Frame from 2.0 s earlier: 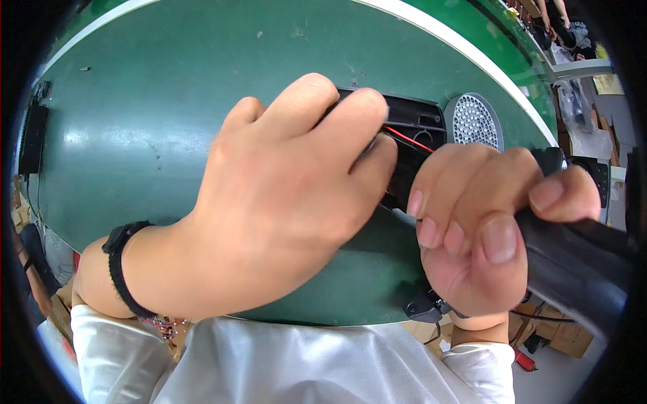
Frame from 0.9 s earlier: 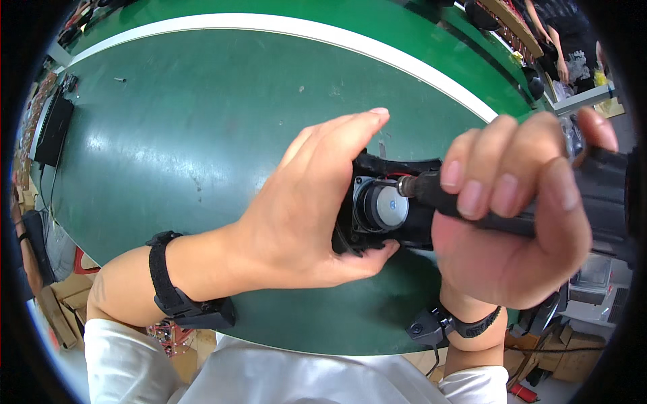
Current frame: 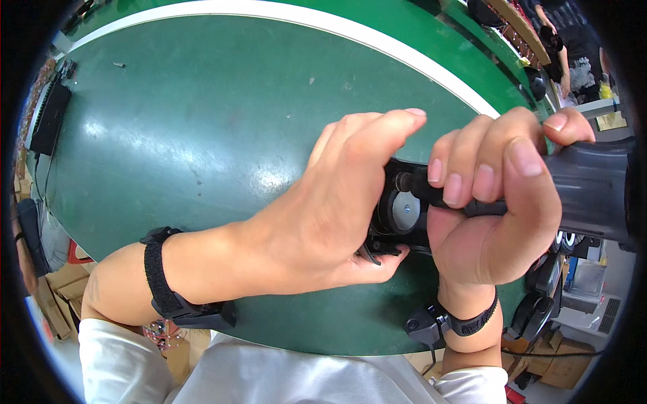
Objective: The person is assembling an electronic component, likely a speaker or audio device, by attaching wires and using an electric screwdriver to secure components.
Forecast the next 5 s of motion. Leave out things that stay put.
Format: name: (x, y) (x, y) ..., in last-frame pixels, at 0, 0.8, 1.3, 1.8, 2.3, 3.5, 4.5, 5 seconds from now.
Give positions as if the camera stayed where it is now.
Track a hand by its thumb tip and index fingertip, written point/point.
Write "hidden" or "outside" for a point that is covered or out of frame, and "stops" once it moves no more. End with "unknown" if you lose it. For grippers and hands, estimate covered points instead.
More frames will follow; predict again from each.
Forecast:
dark grey electric screwdriver: (556, 190) (626, 204) (627, 213) (628, 197) (624, 193) (598, 221) (579, 207) (571, 208)
black speaker housing with driver: (400, 209) (417, 74) outside outside outside outside hidden hidden
black speaker housing with driver: hidden outside outside outside outside (430, 175) (405, 206) (400, 219)
left hand: (388, 246)/(423, 116) (361, 124)/(344, 52) outside outside outside (403, 206)/(439, 140) (413, 224)/(426, 170) (393, 246)/(444, 191)
right hand: (531, 158)/(550, 106) (624, 183)/(620, 160) (626, 192)/(622, 173) (620, 172)/(614, 156) (616, 165)/(610, 147) (593, 200)/(595, 170) (561, 193)/(575, 169) (564, 196)/(575, 171)

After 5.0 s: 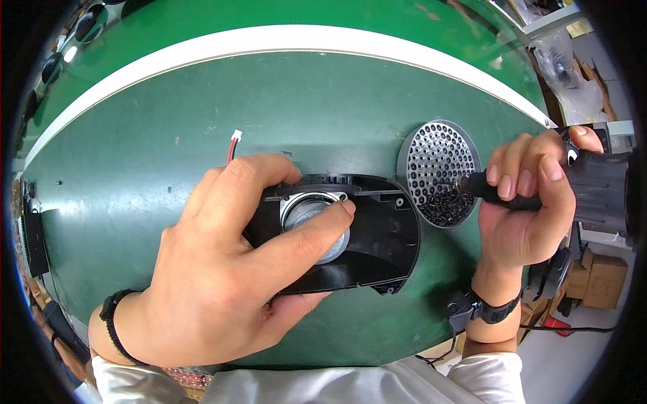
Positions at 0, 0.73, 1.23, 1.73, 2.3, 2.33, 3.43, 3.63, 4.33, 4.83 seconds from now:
dark grey electric screwdriver: (571, 187) (563, 352) (518, 364) (506, 353) (491, 373) (491, 376) (586, 176) (594, 173) (594, 308) hidden
black speaker housing with driver: (329, 234) (346, 229) (350, 225) (353, 224) (352, 223) (350, 222) (320, 228) (323, 232) (350, 230) (361, 230)
left hand: (296, 290)/(335, 218) (302, 284)/(335, 229) (315, 294)/(359, 221) (318, 294)/(355, 224) (312, 286)/(342, 227) (313, 286)/(343, 229) (280, 288)/(320, 241) (281, 289)/(326, 238) (302, 293)/(342, 245) (311, 288)/(344, 248)

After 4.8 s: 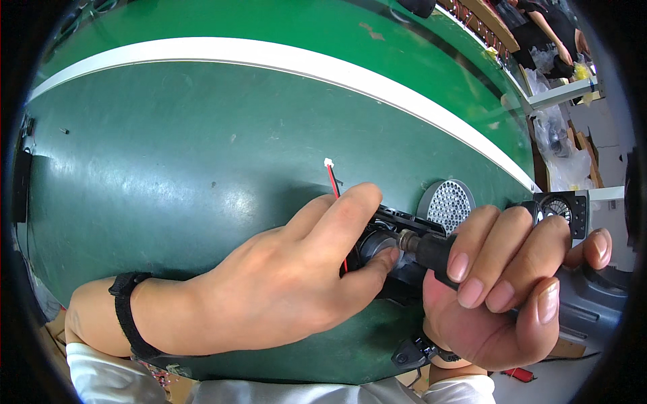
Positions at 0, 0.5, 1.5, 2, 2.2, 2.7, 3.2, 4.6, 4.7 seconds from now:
dark grey electric screwdriver: (556, 295) (541, 293) (599, 313) (570, 337) (576, 347) (579, 360) (560, 357) (543, 366) (541, 362)
black speaker housing with driver: (382, 252) (380, 251) (341, 241) (320, 245) (317, 237) (334, 243) (351, 250) (338, 240) (342, 240)
left hand: (333, 297)/(373, 264) (331, 297)/(364, 268) (269, 267)/(335, 258) (308, 287)/(337, 282) (319, 303)/(348, 292) (328, 289)/(342, 285) (343, 289)/(367, 281) (319, 308)/(350, 271) (317, 308)/(352, 273)
right hand: (555, 291)/(599, 214) (529, 276)/(576, 217) unknown

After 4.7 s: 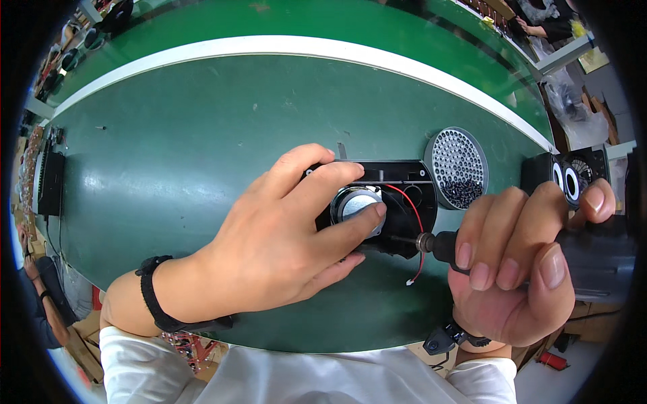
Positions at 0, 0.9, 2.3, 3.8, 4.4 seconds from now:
dark grey electric screwdriver: (571, 263) (521, 258) (617, 170) (608, 164) (619, 169)
black speaker housing with driver: (366, 209) (360, 209) outside outside outside
left hand: (338, 260)/(367, 216) (338, 261)/(373, 222) (254, 3)/(235, 1) outside outside
right hand: (559, 254)/(589, 171) (480, 247)/(528, 186) (591, 154)/(597, 122) (586, 136)/(589, 112) (600, 144)/(603, 122)

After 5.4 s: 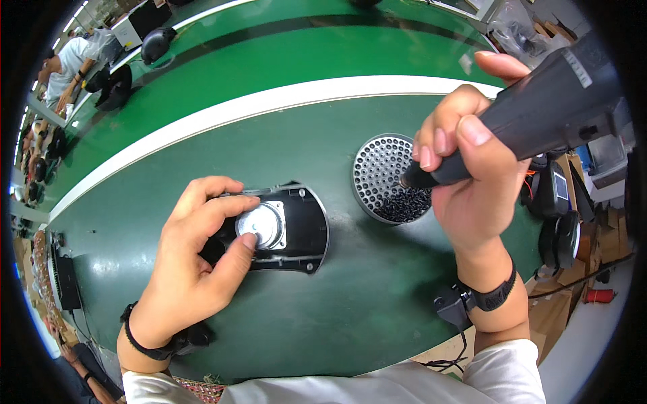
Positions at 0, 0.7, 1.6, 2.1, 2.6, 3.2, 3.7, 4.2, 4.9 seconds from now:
dark grey electric screwdriver: (526, 116) (506, 140) (556, 251) (417, 259) (378, 254) (352, 258) (356, 257) (340, 290) (296, 295)
black speaker housing with driver: (268, 228) (288, 237) (320, 233) (337, 239) (353, 236) (355, 231) (358, 229) (360, 229) (365, 226)
left hand: (247, 245)/(253, 204) (283, 272)/(268, 214) (256, 256)/(272, 216) (270, 267)/(286, 227) (271, 264)/(288, 224) (270, 260)/(284, 221) (270, 257)/(284, 221) (271, 258)/(286, 223) (271, 254)/(281, 223)
right hand: (468, 127)/(470, 52) (459, 137)/(464, 79) (595, 311)/(594, 292) (436, 287)/(483, 302) (391, 295)/(399, 140) (344, 317)/(380, 153) (346, 307)/(381, 152) (333, 312)/(358, 235) (283, 312)/(305, 228)

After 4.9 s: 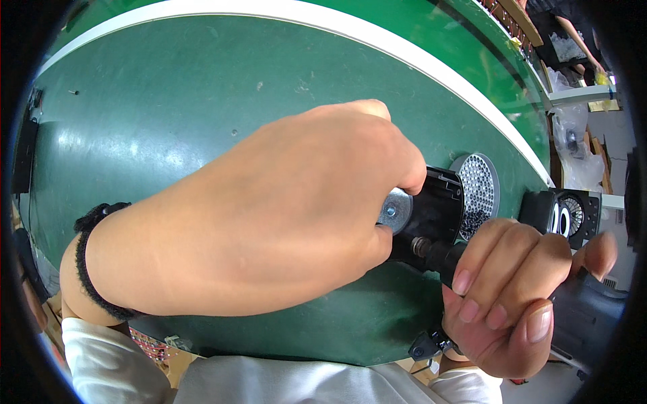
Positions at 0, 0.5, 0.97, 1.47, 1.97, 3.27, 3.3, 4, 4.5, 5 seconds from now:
dark grey electric screwdriver: (556, 303) (558, 292) (594, 220) (586, 211) (576, 203) (554, 300) (553, 298) (546, 296) (534, 288) (554, 298)
black speaker housing with driver: (402, 214) (386, 207) (371, 194) (375, 206) (382, 199) (385, 201) (385, 201) (391, 193) stops
left hand: (369, 221)/(390, 187) (355, 218)/(378, 183) (319, 203)/(368, 115) (341, 293)/(375, 198) (336, 249)/(385, 180) (339, 255)/(408, 204) (339, 255)/(407, 203) (343, 244)/(398, 198) (342, 247)/(394, 201) (360, 249)/(404, 198)
right hand: (551, 318)/(593, 257) (539, 310)/(577, 255) (597, 201)/(600, 180) (569, 183)/(575, 153) (556, 172)/(566, 159) (573, 327)/(604, 253) (568, 326)/(600, 254) (538, 288)/(560, 247) (525, 280)/(552, 238) (492, 285)/(531, 225)

